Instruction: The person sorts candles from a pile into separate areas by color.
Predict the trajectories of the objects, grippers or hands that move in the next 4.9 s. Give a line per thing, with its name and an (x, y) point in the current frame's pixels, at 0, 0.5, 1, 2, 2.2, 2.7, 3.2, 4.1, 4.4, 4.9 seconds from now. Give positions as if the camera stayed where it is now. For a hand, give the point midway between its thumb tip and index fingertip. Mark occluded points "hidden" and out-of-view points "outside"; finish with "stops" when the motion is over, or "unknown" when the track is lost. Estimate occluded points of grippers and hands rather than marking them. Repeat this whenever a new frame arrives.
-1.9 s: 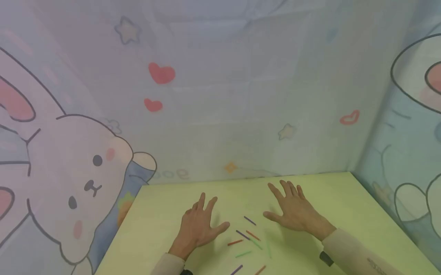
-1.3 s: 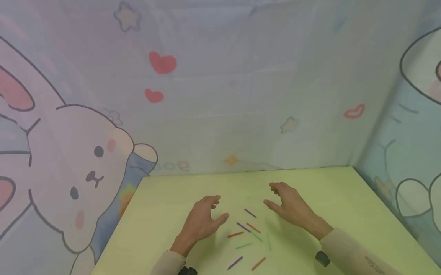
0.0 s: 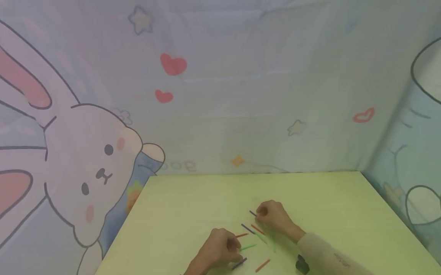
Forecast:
purple candle: (240, 264) (243, 261) (246, 262) (213, 196) (207, 193) (195, 194) (184, 198) (183, 204) stops
left hand: (239, 247) (238, 254) (241, 256) (211, 194) (206, 192) (196, 192) (185, 196) (183, 202) stops

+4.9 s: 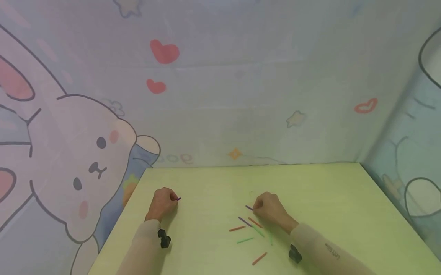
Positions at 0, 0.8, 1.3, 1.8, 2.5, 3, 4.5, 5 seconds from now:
left hand: (177, 197) (180, 194) (191, 184) (212, 183) (240, 202) (242, 211) (242, 218) (242, 218)

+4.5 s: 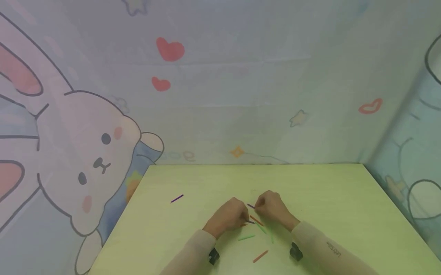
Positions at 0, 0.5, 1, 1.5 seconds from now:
purple candle: (252, 206) (252, 202) (250, 183) (243, 180)
right hand: (254, 205) (254, 200) (251, 182) (243, 179)

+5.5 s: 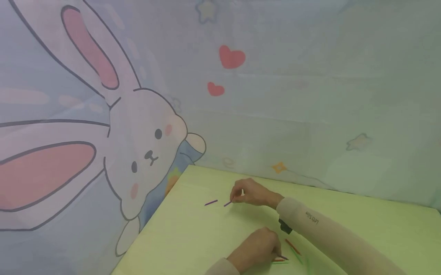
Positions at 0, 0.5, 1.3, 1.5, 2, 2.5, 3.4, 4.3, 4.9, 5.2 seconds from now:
purple candle: (228, 203) (222, 209) (217, 211) stops
right hand: (229, 197) (223, 202) (219, 200) (220, 199) (226, 196) (247, 192) (283, 206) (295, 243) stops

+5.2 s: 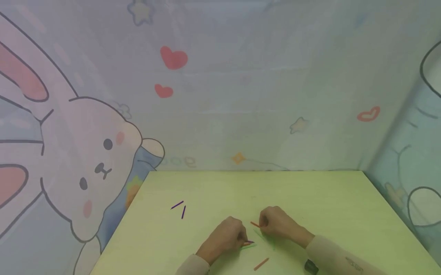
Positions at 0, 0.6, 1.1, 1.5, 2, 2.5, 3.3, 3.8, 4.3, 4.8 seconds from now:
purple candle: (248, 242) (244, 230) (231, 217) (215, 204) (200, 198) (186, 197) (178, 204) (176, 207) (177, 207) (178, 211)
left hand: (243, 235) (238, 224) (225, 213) (212, 203) (197, 197) (184, 196) (177, 201) (175, 205) stops

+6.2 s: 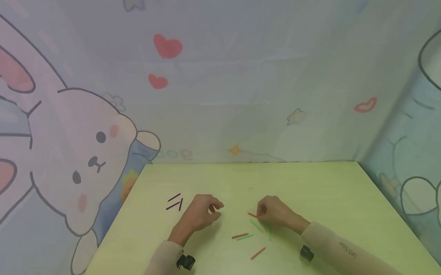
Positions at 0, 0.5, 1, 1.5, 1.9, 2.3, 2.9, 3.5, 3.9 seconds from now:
red candle: (253, 215) (253, 216) (253, 215) (253, 215) (253, 216) (253, 209) (251, 197) (246, 188) (244, 184)
left hand: (220, 206) (237, 226) stops
right hand: (256, 213) (256, 214) (257, 213) (257, 214) (257, 214) (257, 207) (254, 195) (250, 187) (246, 182)

